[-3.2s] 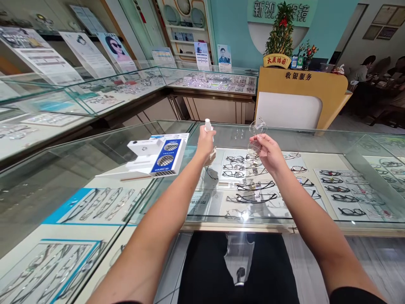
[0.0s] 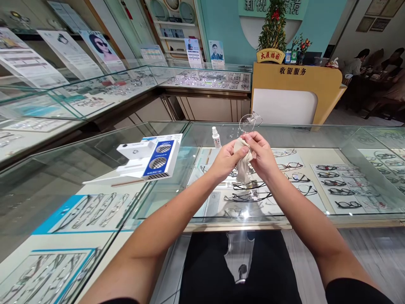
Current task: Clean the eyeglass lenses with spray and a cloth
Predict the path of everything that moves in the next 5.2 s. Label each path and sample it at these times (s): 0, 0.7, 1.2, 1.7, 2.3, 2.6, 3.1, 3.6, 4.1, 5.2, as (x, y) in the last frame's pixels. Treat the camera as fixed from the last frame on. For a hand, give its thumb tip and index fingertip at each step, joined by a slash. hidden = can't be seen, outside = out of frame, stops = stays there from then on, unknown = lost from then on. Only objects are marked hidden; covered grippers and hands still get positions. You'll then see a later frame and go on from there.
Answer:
beige cleaning cloth: (244, 158) (236, 153) (242, 155) (239, 153) (234, 147) (234, 149) (227, 154) (227, 153) (230, 145) (196, 144)
thin metal-rimmed eyeglasses: (249, 131) (245, 131) (246, 131) (249, 128) (242, 142) (240, 142) (235, 145) (237, 149) (240, 147) (251, 138)
left hand: (249, 147)/(250, 145) (247, 142)/(246, 139) (251, 151)/(248, 146) (235, 133)/(243, 141) (229, 129)/(237, 139) (240, 142)/(239, 138) (230, 127)/(231, 139) (241, 137)/(235, 141) (242, 140)/(236, 136) (183, 116)/(184, 127)
right hand: (244, 133)/(247, 139) (241, 136)/(241, 141) (245, 133)/(246, 137) (247, 132)/(248, 136) (240, 143)/(244, 147) (239, 144)/(242, 148) (233, 147)/(237, 151) (233, 151)/(234, 155) (237, 147)/(238, 152) (256, 134)/(258, 140)

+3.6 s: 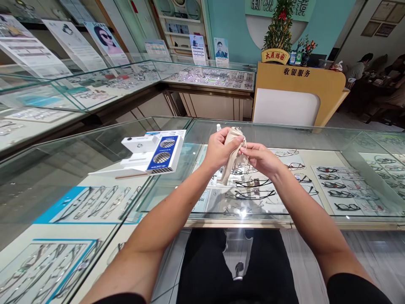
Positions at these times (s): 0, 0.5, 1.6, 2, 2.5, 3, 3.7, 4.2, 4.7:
beige cleaning cloth: (234, 150) (237, 143) (200, 141) (195, 156) stops
thin metal-rimmed eyeglasses: (242, 147) (245, 145) (256, 136) (257, 140) (249, 141) (240, 130) (239, 126) stops
left hand: (247, 135)/(240, 139) (248, 138)/(241, 134) (189, 113)/(189, 123) (224, 131)/(218, 120) (249, 150)/(238, 128) (235, 133)/(219, 120) (234, 135)/(216, 115) (233, 133)/(212, 119) (232, 134)/(214, 118)
right hand: (239, 149)/(238, 153) (242, 144)/(243, 150) (262, 132)/(262, 139) (258, 137)/(261, 143) (260, 133)/(256, 142) (250, 137)/(258, 126) (253, 133)/(260, 120) (249, 135)/(257, 122) (250, 134)/(257, 122)

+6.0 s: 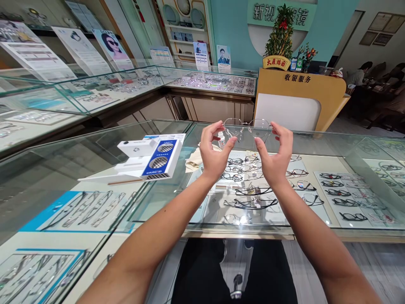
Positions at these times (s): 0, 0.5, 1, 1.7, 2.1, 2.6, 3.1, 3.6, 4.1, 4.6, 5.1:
thin metal-rimmed eyeglasses: (247, 128) (243, 130) (241, 131) (242, 132) (239, 131) (240, 131) (241, 132) (242, 133) (241, 135) (240, 133) (243, 140)
left hand: (235, 137)/(222, 123) (235, 139)/(216, 125) (234, 137)/(214, 124) (238, 137)/(220, 124) (236, 138)/(211, 125) (235, 139)/(212, 124) (236, 139)/(215, 123) (238, 140)/(218, 125) (237, 138)/(217, 129) (235, 136)/(218, 127) (239, 138)/(242, 145)
right hand: (257, 139)/(267, 121) (255, 139)/(263, 122) (252, 139)/(260, 126) (252, 142)/(262, 126) (251, 140)/(260, 124) (264, 132)/(261, 125) (265, 131)/(261, 131) (266, 129)/(260, 131) (262, 131)/(260, 136) (267, 132)/(259, 131) (243, 147)/(241, 138)

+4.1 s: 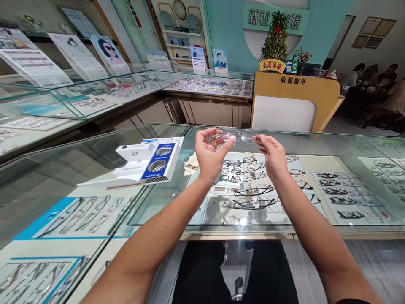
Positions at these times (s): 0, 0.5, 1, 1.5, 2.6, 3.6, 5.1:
thin metal-rimmed eyeglasses: (238, 137) (238, 135) (241, 142) (248, 139) (291, 169) (295, 169) (295, 169)
thin metal-rimmed eyeglasses: hidden hidden hidden hidden hidden (291, 165) (243, 151)
left hand: (234, 140)/(214, 132) (233, 138)/(215, 130) (237, 140)/(239, 147) (241, 140)/(242, 149) (236, 148)/(234, 150) (235, 149)/(234, 150) (247, 153)/(240, 150)
right hand: (259, 133)/(256, 137) (263, 133)/(255, 133) (240, 149)/(238, 140) (245, 142)/(244, 140) (286, 170)/(289, 170) (288, 158)/(286, 159) (248, 153)/(242, 153)

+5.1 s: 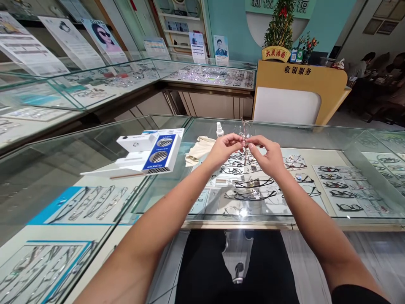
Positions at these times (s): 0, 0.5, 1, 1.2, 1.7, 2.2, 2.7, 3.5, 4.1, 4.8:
small white spray bottle: (220, 130) (220, 130) (220, 130) (220, 130) (220, 130) (220, 130) (219, 132) (221, 129) (224, 136) (227, 136)
thin metal-rimmed eyeglasses: (244, 144) (245, 142) (248, 144) (248, 144) (249, 142) (265, 126) (282, 121) (271, 129) (257, 135) (261, 134)
left hand: (248, 145)/(241, 142) (249, 146)/(241, 143) (227, 133)/(232, 132) (225, 130)/(228, 128) (252, 146)/(246, 144) (244, 136)/(236, 138) (226, 132)/(219, 129) (224, 134)/(224, 128) (219, 117)/(229, 139) (228, 125)/(233, 139)
right hand: (249, 145)/(244, 145) (247, 142)/(249, 145) (253, 145)/(254, 149) (252, 145)/(255, 148) (249, 144)/(252, 147) (264, 132)/(266, 135) (282, 125)/(283, 129) (273, 130)/(272, 136) (258, 137)/(259, 140) (260, 133)/(260, 137)

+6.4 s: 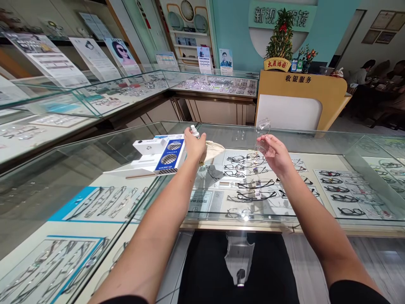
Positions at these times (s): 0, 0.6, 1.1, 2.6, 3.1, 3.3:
beige cleaning cloth: (213, 151) (216, 151) (219, 141) (241, 160) (250, 161) (251, 163)
left hand: (203, 134)/(191, 125) (219, 155)/(215, 153) (215, 127)/(218, 134) (248, 140)/(248, 148) (258, 154)/(258, 153) (262, 158)/(260, 150)
right hand: (263, 137)/(265, 139) (264, 136)/(265, 138) (266, 135)/(266, 137) (259, 139)/(258, 144) stops

